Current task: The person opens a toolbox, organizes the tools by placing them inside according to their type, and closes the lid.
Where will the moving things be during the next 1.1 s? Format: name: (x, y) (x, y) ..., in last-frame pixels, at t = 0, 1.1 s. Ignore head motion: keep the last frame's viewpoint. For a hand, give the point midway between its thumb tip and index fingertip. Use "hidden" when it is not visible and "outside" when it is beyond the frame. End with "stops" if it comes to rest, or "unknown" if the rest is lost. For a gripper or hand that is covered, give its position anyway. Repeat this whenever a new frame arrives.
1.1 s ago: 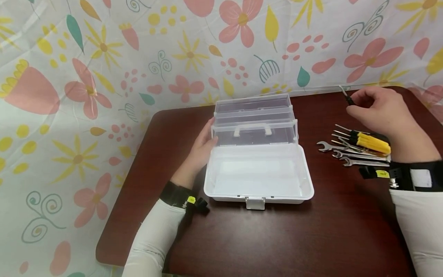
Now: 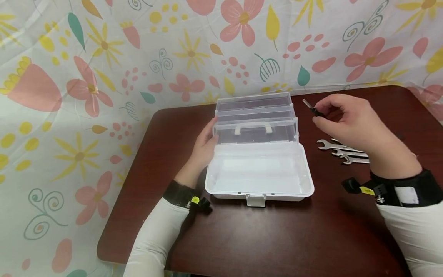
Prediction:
small black screwdriver: (317, 112) (269, 101)
right hand: (322, 116) (281, 104)

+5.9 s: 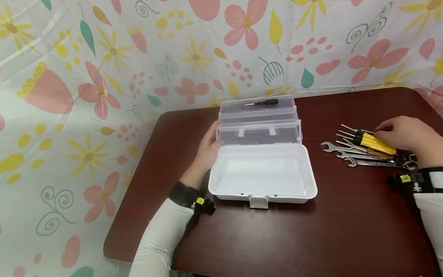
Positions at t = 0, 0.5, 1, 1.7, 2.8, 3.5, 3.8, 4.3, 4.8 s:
small black screwdriver: (374, 134) (380, 136) (384, 133) (389, 131) (385, 111) (382, 107) (376, 106) (361, 113) (331, 125)
right hand: (387, 132) (399, 133) (401, 135) (405, 134) (396, 113) (391, 109) (383, 108) (368, 116) (339, 129)

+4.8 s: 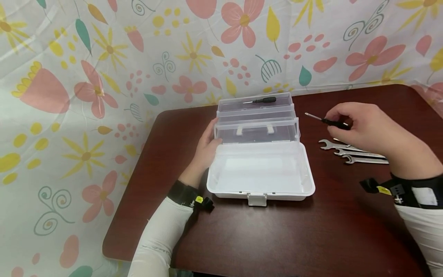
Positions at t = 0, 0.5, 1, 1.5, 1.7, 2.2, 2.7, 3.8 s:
small black screwdriver: (329, 122) (322, 125) (322, 127) (317, 132) (315, 133) (309, 137) (302, 144) (266, 99)
right hand: (336, 127) (328, 131) (329, 132) (325, 137) (323, 137) (316, 141) (307, 147) (275, 100)

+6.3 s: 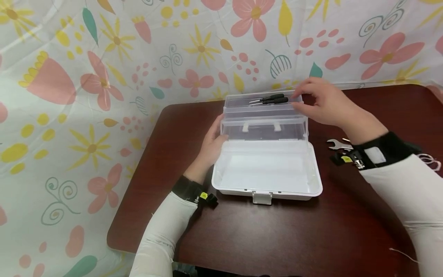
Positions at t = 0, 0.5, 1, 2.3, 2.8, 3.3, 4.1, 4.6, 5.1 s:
small black screwdriver: hidden hidden hidden (399, 140) hidden hidden (395, 116) (383, 110) (375, 110)

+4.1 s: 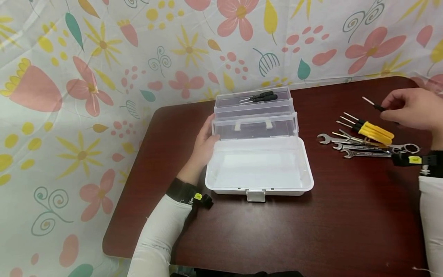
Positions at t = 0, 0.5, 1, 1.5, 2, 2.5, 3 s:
small black screwdriver: (381, 109) (369, 103) (360, 103) (358, 102) (343, 103) (300, 99) (267, 95)
right hand: (391, 110) (379, 105) (369, 105) (363, 104) (347, 106) (307, 104) (280, 97)

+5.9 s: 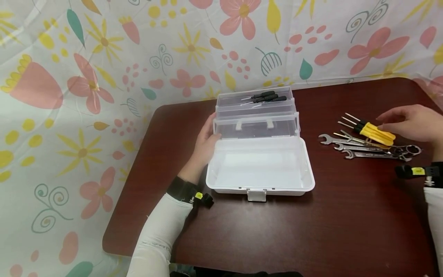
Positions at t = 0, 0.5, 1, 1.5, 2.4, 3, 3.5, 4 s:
yellow-handled screwdriver with black collar: (370, 125) (370, 125) (370, 125) (375, 126) (378, 126) (382, 122) (385, 118) (380, 106)
right hand: (388, 124) (386, 127) (388, 126) (393, 128) (397, 129) unknown

